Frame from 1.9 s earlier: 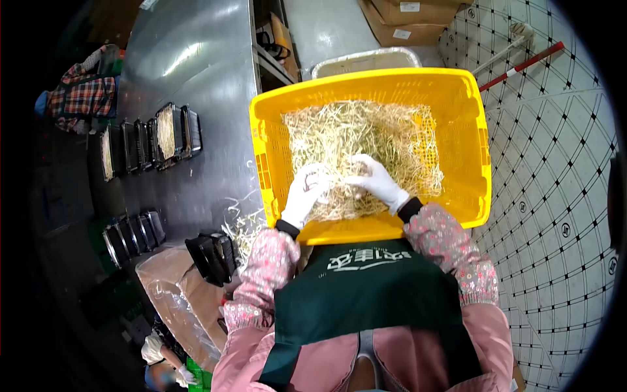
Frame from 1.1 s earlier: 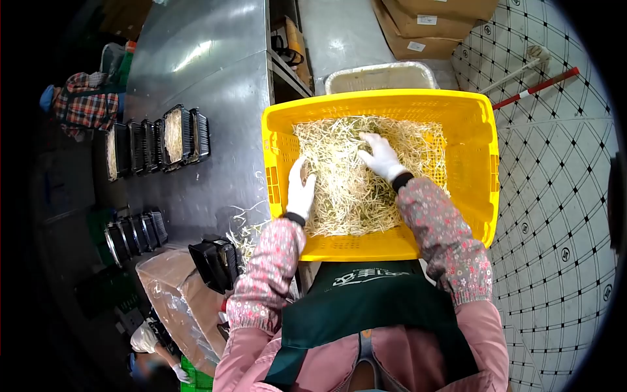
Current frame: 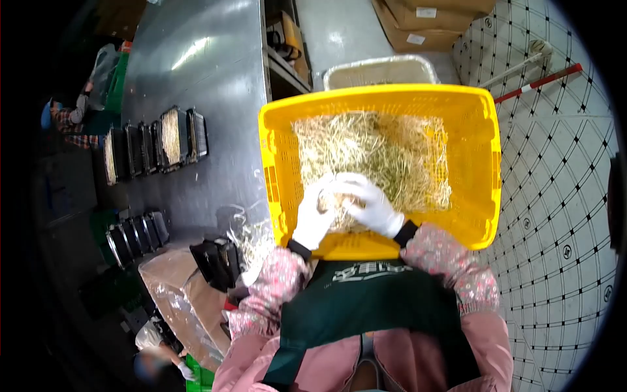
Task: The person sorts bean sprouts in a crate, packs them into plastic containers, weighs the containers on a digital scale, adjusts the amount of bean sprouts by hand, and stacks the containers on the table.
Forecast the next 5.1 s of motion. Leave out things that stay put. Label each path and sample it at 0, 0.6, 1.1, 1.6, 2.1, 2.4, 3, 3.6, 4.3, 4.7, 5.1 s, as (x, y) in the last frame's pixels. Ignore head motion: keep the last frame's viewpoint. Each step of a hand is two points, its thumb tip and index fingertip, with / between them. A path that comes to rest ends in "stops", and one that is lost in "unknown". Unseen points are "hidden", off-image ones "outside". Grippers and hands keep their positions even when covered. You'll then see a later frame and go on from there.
black plastic tray with sprouts: (217, 263) (217, 263) (217, 263) (217, 263) (217, 263) (217, 263) (217, 263) (212, 266) (229, 257) (234, 252) (221, 253)
handful of bean sprouts: hidden hidden hidden (346, 205) (358, 189) (346, 192) (352, 182) (353, 161) (224, 268) (234, 254) (217, 253)
left hand: (336, 211)/(329, 180) (335, 210)/(327, 197) (337, 176)/(339, 161) (336, 220)/(330, 191) (319, 220)/(316, 211) (345, 209)/(331, 197) (299, 229)/(301, 212) (216, 293)/(233, 275) (231, 288)/(237, 290) (237, 284)/(244, 281) (237, 271)/(249, 266)
right hand: (349, 202)/(334, 187) (341, 204)/(332, 185) (343, 174)/(340, 162) (361, 212)/(351, 191) (370, 193)/(366, 177) (357, 199)/(360, 179) (355, 193)/(358, 173) (343, 189)/(335, 168) (217, 283)/(203, 285) (209, 263)/(202, 258) (240, 245)/(236, 239)

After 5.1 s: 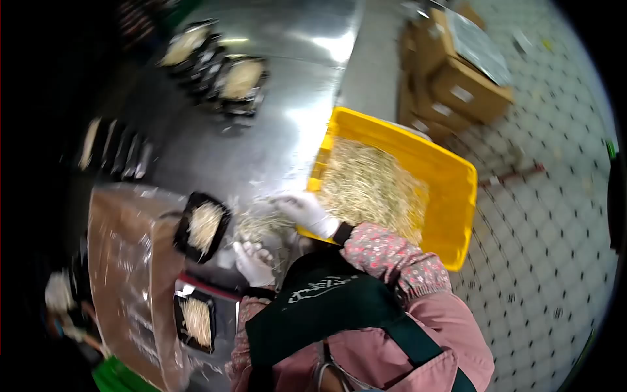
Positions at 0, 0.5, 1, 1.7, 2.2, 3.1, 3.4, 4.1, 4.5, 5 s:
left hand: (233, 243)/(248, 244) (322, 200)/(320, 190) (309, 195)/(308, 192) (307, 192)/(306, 189) (309, 191)/(308, 188) (316, 207)/(308, 189) (335, 190)/(330, 182) (330, 195)/(332, 176) (341, 183)/(343, 152) (352, 155)/(351, 131)
right hand: (281, 207)/(275, 200) (402, 189)/(407, 187) (373, 144)/(394, 154) (387, 147)/(388, 140) (374, 214)/(384, 199) (350, 171)/(355, 151) (340, 194)/(336, 174) (340, 190)/(339, 170) (350, 182)/(348, 158) (373, 156)/(374, 142)

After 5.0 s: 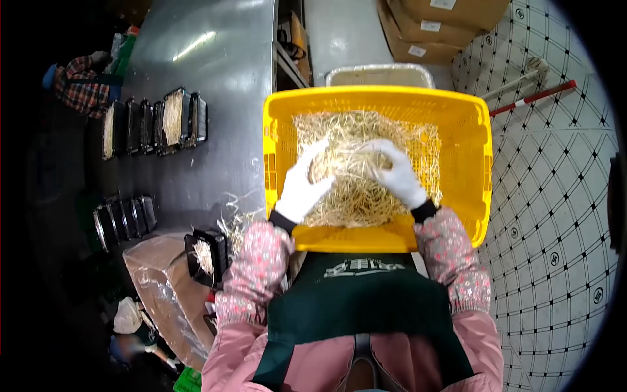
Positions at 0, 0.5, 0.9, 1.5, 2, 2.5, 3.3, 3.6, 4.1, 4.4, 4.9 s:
handful of bean sprouts: hidden hidden hidden hidden (349, 200) (383, 168) (357, 168) (364, 162) (354, 167) (357, 165) (367, 156)
left hand: (332, 178)/(324, 143) (333, 189)/(328, 158) (341, 177)/(333, 166) (341, 156)/(339, 147) (333, 212)/(335, 186) (313, 204)/(320, 187) (344, 177)/(348, 155) (324, 179)/(332, 163) (335, 178)/(335, 159) (331, 185)/(328, 166) (281, 262)/(276, 247)
right hand: (363, 171)/(363, 148) (368, 184)/(367, 150) (346, 178)/(348, 164) (342, 150)/(341, 138) (368, 200)/(359, 183) (388, 177)/(389, 161) (369, 178)/(368, 159) (392, 156)/(391, 154) (357, 172)/(375, 137) (357, 179)/(365, 145) (362, 160)/(368, 144)

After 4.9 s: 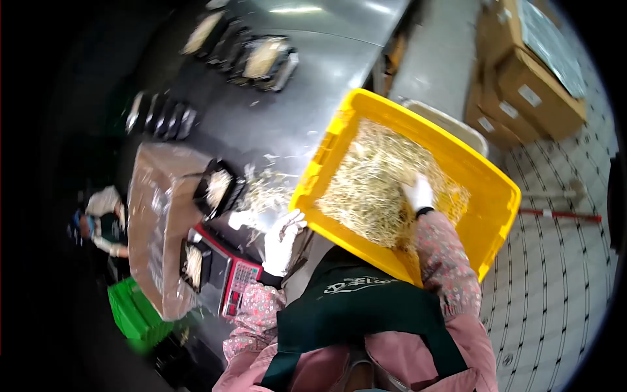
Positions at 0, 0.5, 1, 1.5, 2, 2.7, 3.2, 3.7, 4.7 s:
handful of bean sprouts: (407, 183) (403, 198) (320, 181) (212, 163) (195, 206) (204, 199) (221, 187) (211, 197) hidden
left hand: (295, 227)/(297, 212) (186, 306)/(173, 314) (236, 330)/(231, 341) (234, 319)/(229, 326) (222, 328)/(216, 332) (173, 280)/(164, 275) (219, 195)/(208, 186) (205, 217)/(196, 208) outside
right hand: (400, 185)/(412, 174) (397, 176)/(400, 167) (354, 148)/(359, 136) (218, 165)/(217, 148) (200, 191)/(186, 183) (205, 174)/(199, 163) (226, 179)/(228, 174) (213, 185)/(212, 182) (202, 358)/(200, 354)

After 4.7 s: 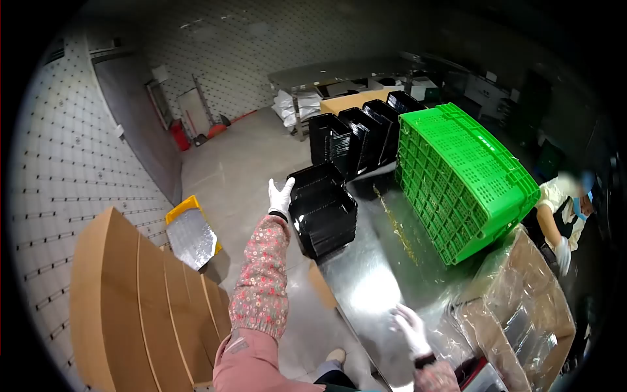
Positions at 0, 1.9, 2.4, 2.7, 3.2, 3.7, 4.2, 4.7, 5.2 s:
stack of black plastic trays: (322, 210) (420, 326) stops
stack of black plastic trays: (331, 142) (331, 142) (331, 142) (328, 134) (331, 143) (366, 256) (384, 260) stops
tall stack of black plastic trays: (382, 127) (382, 127) (382, 127) (382, 127) (382, 127) (382, 127) (382, 127) (395, 112) (406, 107)
left hand: (291, 178)/(272, 179) (317, 272)/(328, 252) (267, 203)/(274, 204) (287, 180)/(294, 187) (321, 173)/(334, 182) (368, 252)/(360, 267) (339, 168)/(342, 175) (357, 165)/(357, 167) (378, 135)/(378, 143)
right hand: (397, 319)/(398, 306) (401, 387)/(392, 383) (310, 155)/(327, 136) (316, 137)/(323, 135) (317, 153)/(320, 153) (353, 235)/(364, 239) (367, 107)/(381, 88) (396, 112)/(405, 109) (411, 104)/(417, 101)

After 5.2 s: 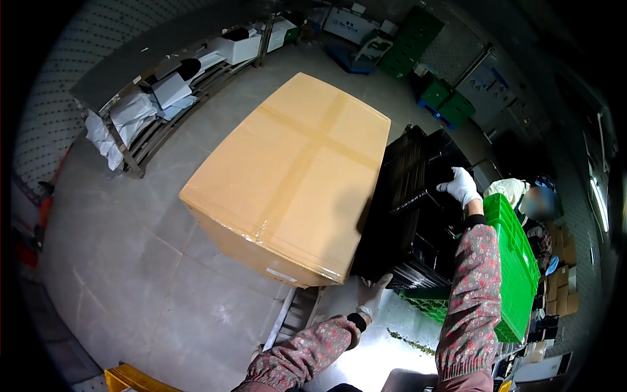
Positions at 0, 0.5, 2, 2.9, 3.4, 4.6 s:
black plastic tray: hidden hidden hidden outside outside (504, 372)
left hand: (389, 274)/(371, 264) (359, 272)/(362, 269) outside outside outside (503, 374)/(499, 368)
right hand: (438, 187)/(442, 174) (443, 181)/(454, 149) outside outside outside (510, 357)/(511, 354)

